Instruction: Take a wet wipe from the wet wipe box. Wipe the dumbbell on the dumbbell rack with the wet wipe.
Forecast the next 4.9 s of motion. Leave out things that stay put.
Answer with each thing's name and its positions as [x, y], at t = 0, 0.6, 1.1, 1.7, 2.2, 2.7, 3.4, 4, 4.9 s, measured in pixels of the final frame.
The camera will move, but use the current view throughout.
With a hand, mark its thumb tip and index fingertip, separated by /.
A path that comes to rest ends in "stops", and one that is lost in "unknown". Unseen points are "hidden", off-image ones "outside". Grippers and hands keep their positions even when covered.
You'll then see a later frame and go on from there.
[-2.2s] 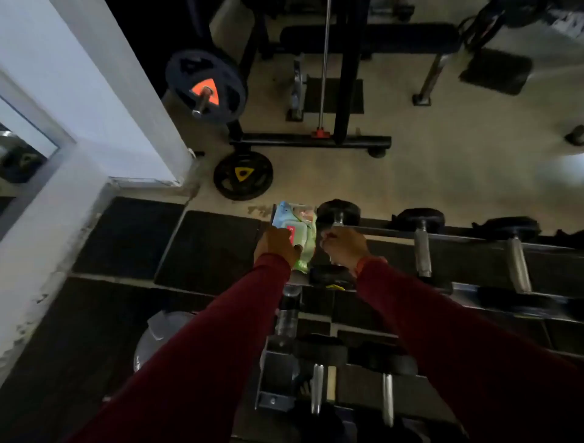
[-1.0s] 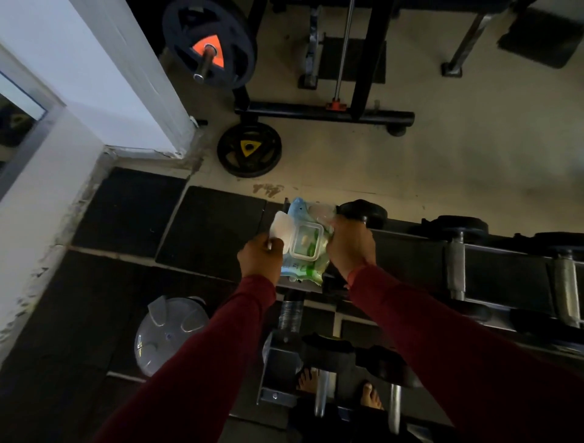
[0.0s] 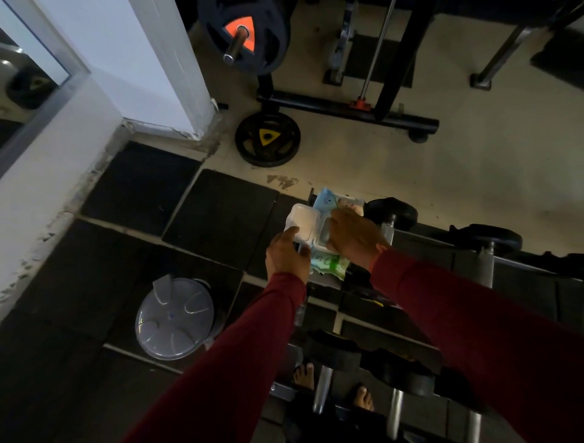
white wet wipe: hidden [333, 225] [403, 214] [396, 277] [399, 284] [389, 274] [390, 278] [365, 266] [376, 269]
left hand: [306, 246]/[295, 226] [305, 245]/[295, 227] [307, 247]/[299, 228] [373, 293]/[369, 276] [368, 292]/[367, 276] [370, 293]/[369, 276] [369, 293]/[368, 277] [373, 295]/[362, 280] [369, 291]/[361, 269]
right hand: [328, 236]/[334, 228] [339, 220]/[337, 217] [439, 205]/[425, 198] [397, 271]/[392, 266] [383, 266]/[388, 272] [387, 272]/[389, 269] [391, 276]/[393, 271] [360, 269]/[374, 265] [378, 272]/[381, 266]

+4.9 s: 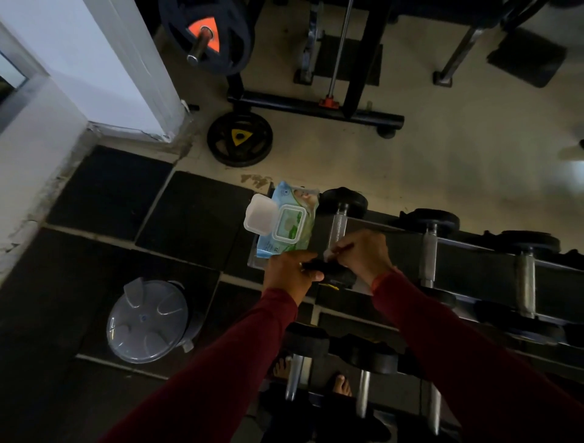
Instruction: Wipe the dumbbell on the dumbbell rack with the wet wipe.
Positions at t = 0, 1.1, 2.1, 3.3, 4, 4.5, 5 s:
white wet wipe: [329, 255] [349, 219] [347, 224] [330, 217] [377, 243] [387, 248] [351, 227]
left hand: [322, 275]/[315, 255] [320, 276]/[315, 260] [321, 275]/[316, 260] [321, 276]/[317, 259] [348, 290]/[345, 273] [355, 291]/[350, 267] [340, 286]/[340, 262]
right hand: [331, 257]/[334, 251] [348, 219]/[353, 219] [347, 216]/[352, 217] [337, 216]/[336, 225] [379, 238]/[372, 233] [390, 246]/[385, 239] [350, 222]/[352, 220]

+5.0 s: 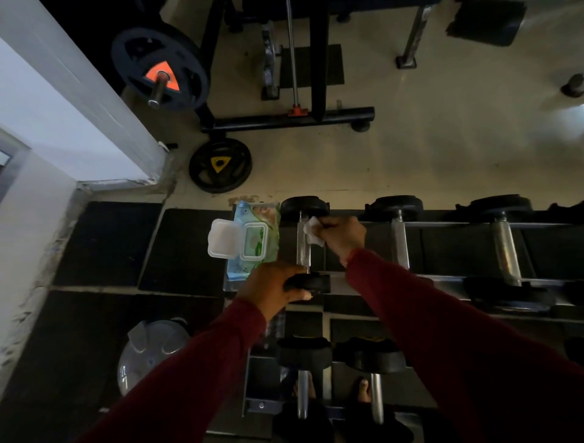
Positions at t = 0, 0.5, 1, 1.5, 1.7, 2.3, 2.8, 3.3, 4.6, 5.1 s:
white wet wipe: [314, 231] [309, 241] [298, 235] [289, 231] [296, 262] [356, 244] [396, 265] [397, 268] [403, 264] [403, 219]
left hand: [309, 294]/[307, 269] [300, 291]/[299, 269] [303, 291]/[301, 268] [303, 290]/[301, 269] [304, 290]/[302, 268] [320, 286]/[321, 270] [407, 294]/[393, 284] [409, 289]/[400, 292] [408, 289]/[395, 282] [404, 289]/[388, 276]
right hand: [312, 227]/[313, 224] [310, 237]/[311, 235] [294, 234]/[297, 238] [295, 232]/[298, 239] [295, 250]/[305, 257] [355, 241]/[349, 232] [397, 270]/[394, 263] [402, 271]/[402, 267] [402, 266]/[398, 260] [404, 216]/[404, 216]

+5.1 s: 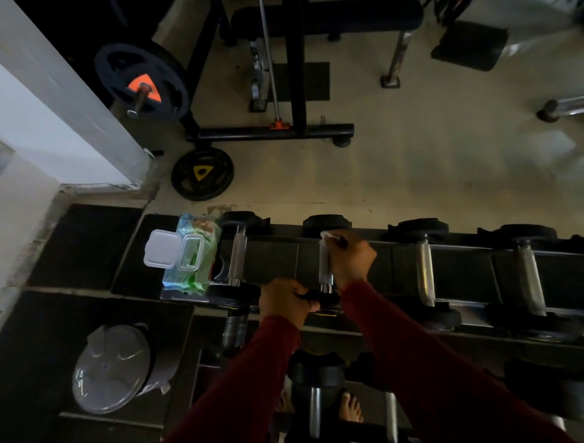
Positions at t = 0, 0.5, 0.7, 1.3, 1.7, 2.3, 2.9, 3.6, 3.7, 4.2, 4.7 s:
white wet wipe: [328, 237] [329, 240] [311, 243] [337, 263] [329, 244] [319, 256] [366, 263] [352, 252] [341, 250] [332, 274] [319, 273]
left hand: [320, 305]/[307, 292] [319, 306]/[309, 295] [320, 305]/[311, 295] [317, 305]/[308, 293] [316, 305]/[309, 293] [319, 305]/[307, 292] [338, 317]/[341, 297] [344, 319]/[336, 289] [344, 318]/[337, 291] [317, 311]/[316, 291] [320, 315]/[314, 293]
right hand: [328, 235]/[328, 235] [332, 241]/[331, 237] [315, 242]/[310, 241] [333, 262]/[334, 264] [332, 244]/[328, 246] [325, 254]/[318, 252] [371, 261]/[369, 250] [353, 254]/[352, 244] [340, 252]/[341, 243] [333, 268]/[333, 270] [333, 269]/[320, 269]

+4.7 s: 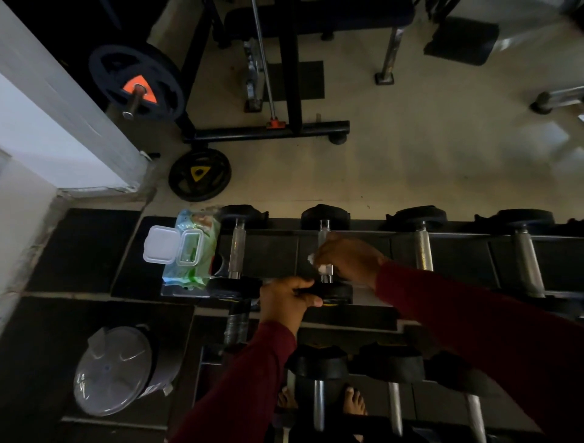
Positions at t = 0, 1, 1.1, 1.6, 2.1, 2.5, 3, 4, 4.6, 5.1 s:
white wet wipe: [318, 264] [442, 272] [445, 281] [433, 281] [433, 281] [417, 281] [421, 282] [418, 234] [429, 234] [429, 237]
left hand: [321, 304]/[314, 283] [435, 307]/[415, 292] [446, 303]/[425, 299] [431, 298]/[419, 298] [433, 300]/[421, 298] [437, 301]/[426, 301] [436, 302]/[432, 304] [434, 301]/[424, 302] [433, 300]/[420, 300] [431, 303]/[420, 303]
right hand: [333, 259]/[320, 260] [447, 272]/[449, 264] [452, 274]/[451, 267] [436, 280]/[436, 276] [437, 282]/[437, 279] [419, 281]/[423, 278] [429, 287]/[429, 277] [421, 233]/[421, 237] [426, 231]/[432, 240] [437, 236]/[431, 242]

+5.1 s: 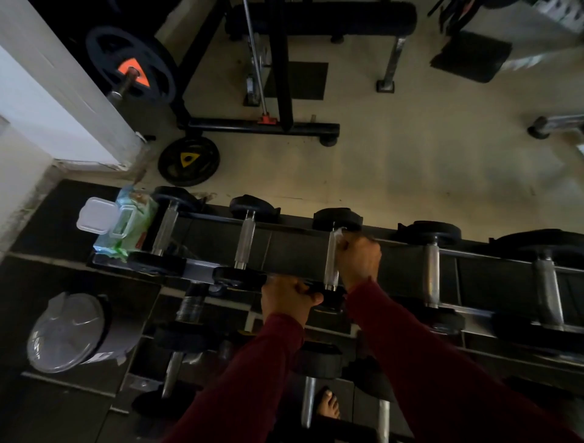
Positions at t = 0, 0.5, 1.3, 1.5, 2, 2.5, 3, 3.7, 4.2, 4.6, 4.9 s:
white wet wipe: [338, 237] [327, 240] [343, 249] [342, 279] [323, 260] [330, 269] [384, 265] [352, 241] [340, 276] [335, 256] hidden
left hand: [322, 298]/[310, 297] [323, 297]/[310, 295] [323, 297]/[311, 296] [322, 297]/[310, 294] [323, 298]/[310, 295] [325, 296]/[320, 287] [344, 302]/[344, 288] [341, 316]/[337, 286] [320, 310]/[318, 286] stops
right hand: [345, 237]/[339, 243] [334, 243]/[325, 238] [344, 242]/[349, 247] [343, 273]/[349, 277] [327, 261]/[323, 255] [337, 267]/[328, 262] [390, 266]/[387, 254] [352, 237]/[356, 241] [339, 278]/[340, 278] [339, 264]/[331, 256] [340, 255]/[326, 241]

